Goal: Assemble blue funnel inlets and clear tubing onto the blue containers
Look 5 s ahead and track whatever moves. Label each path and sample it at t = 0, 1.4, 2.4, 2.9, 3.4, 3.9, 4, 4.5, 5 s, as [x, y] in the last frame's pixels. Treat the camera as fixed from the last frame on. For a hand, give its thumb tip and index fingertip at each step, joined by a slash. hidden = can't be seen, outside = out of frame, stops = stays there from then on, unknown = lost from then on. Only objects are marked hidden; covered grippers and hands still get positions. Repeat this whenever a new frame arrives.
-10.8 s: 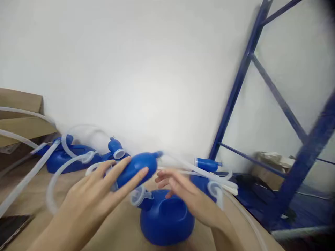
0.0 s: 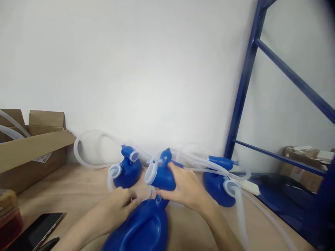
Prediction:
blue plastic container: [140, 229] [131, 228] stops
blue funnel inlet: [163, 176] [173, 187] [175, 187] [210, 165] [173, 175] [149, 179] [141, 169] stops
clear corrugated tube: [191, 146] [181, 143] [176, 132] [173, 137] [167, 137] [168, 135] [167, 134] [167, 131] [169, 134]
round translucent lid: hidden [140, 165] [165, 224] stops
white plastic ring: [151, 174] [161, 187] [160, 184] [177, 216] hidden hidden hidden hidden hidden
left hand: [145, 193]/[139, 207] [136, 164]/[140, 174] [162, 191]/[161, 199] [168, 222]/[168, 229] unknown
right hand: [158, 190]/[165, 172] [172, 203]/[171, 188] [177, 193]/[174, 176] [199, 176]/[204, 159] [169, 193]/[175, 159] [152, 206]/[153, 166] [157, 191]/[159, 164] [173, 172]/[162, 168] [169, 172]/[165, 169]

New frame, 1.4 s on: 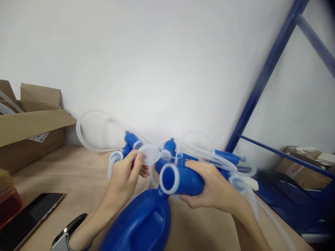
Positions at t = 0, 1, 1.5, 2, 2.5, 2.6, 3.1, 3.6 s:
blue funnel inlet: [183, 180] [184, 179] [228, 161] [189, 170] [159, 171] [150, 159] stops
clear corrugated tube: [195, 134] [189, 122] [185, 127] [184, 126] [184, 123] [183, 122] [182, 120] [184, 123]
round translucent lid: [149, 154] [177, 220] stops
white plastic ring: [169, 178] [168, 176] [185, 209] hidden hidden hidden hidden hidden
left hand: [144, 153]/[147, 164] [173, 184]/[170, 192] [175, 215]/[176, 221] unknown
right hand: [180, 196]/[180, 181] [185, 186]/[183, 169] [213, 172]/[220, 154] [183, 188]/[192, 152] [161, 198]/[165, 157] [167, 184]/[171, 156] [185, 165]/[173, 159] [181, 165]/[176, 161]

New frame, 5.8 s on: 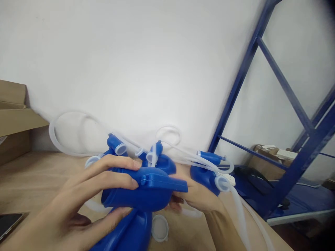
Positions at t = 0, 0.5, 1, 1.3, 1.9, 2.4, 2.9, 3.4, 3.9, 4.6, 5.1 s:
blue plastic container: [131, 231] [131, 231] [131, 231] [131, 231] [131, 231] [131, 231] [131, 231] [131, 231] [131, 231] [131, 231] [107, 245]
blue funnel inlet: [139, 188] [130, 198] [126, 201] [126, 198] [97, 164] [114, 170] [115, 165] [118, 167] [93, 178] [65, 191] [65, 191]
clear corrugated tube: [169, 128] [166, 124] [169, 126] [169, 127] [181, 208] [182, 228] stops
right hand: [161, 187]/[167, 202] [143, 209]/[161, 222] [148, 215]/[155, 219] [145, 212]/[156, 209] [178, 168]/[183, 178] [172, 177]/[169, 158] [175, 171]/[173, 172] unknown

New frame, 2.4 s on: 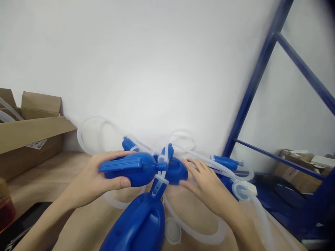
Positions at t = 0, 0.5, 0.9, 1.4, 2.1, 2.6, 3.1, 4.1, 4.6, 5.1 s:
blue plastic container: [137, 225] [137, 225] [137, 225] [137, 225] [137, 225] [128, 236] [128, 234] [129, 237] [115, 236] [112, 239]
blue funnel inlet: [131, 169] [132, 165] [134, 166] [112, 176] [89, 186] stops
clear corrugated tube: [198, 236] [198, 236] [198, 236] [198, 236] [198, 236] [198, 236] [189, 248] [190, 249] [186, 241] [173, 232]
white double-loop plastic ring: hidden hidden hidden hidden hidden hidden hidden [162, 190] [159, 195] [156, 198]
left hand: [133, 176]/[135, 155] [136, 165]/[137, 156] [137, 168]/[140, 152] unknown
right hand: [184, 180]/[180, 161] [187, 174]/[184, 175] unknown

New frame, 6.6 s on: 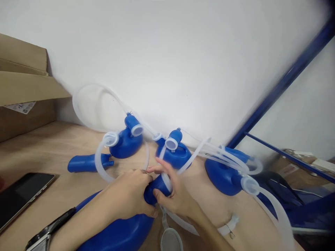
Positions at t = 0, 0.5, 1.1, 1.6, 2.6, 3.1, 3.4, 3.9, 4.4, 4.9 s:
blue plastic container: [116, 223] [115, 224] [116, 228] [107, 223] [95, 222] stops
blue funnel inlet: [89, 163] [89, 163] [89, 163] [89, 163] [89, 163] [107, 164] [121, 165] [158, 167] [177, 185] [164, 180]
white double-loop plastic ring: [166, 182] [166, 182] [169, 191] [216, 177] [181, 196] [184, 194] [181, 197] [204, 195] [221, 190] [198, 179]
left hand: [155, 212]/[152, 193] [157, 211]/[149, 190] [156, 224]/[151, 197] [149, 227]/[146, 206] [83, 158]/[89, 152] unknown
right hand: [155, 192]/[155, 158] [157, 200]/[170, 191] [167, 213]/[177, 203] [216, 186]/[218, 193] [178, 203]/[175, 197] [177, 242]/[169, 225] [185, 211]/[175, 188] [199, 207]/[185, 163] [222, 193]/[194, 154] [195, 177]/[174, 155]

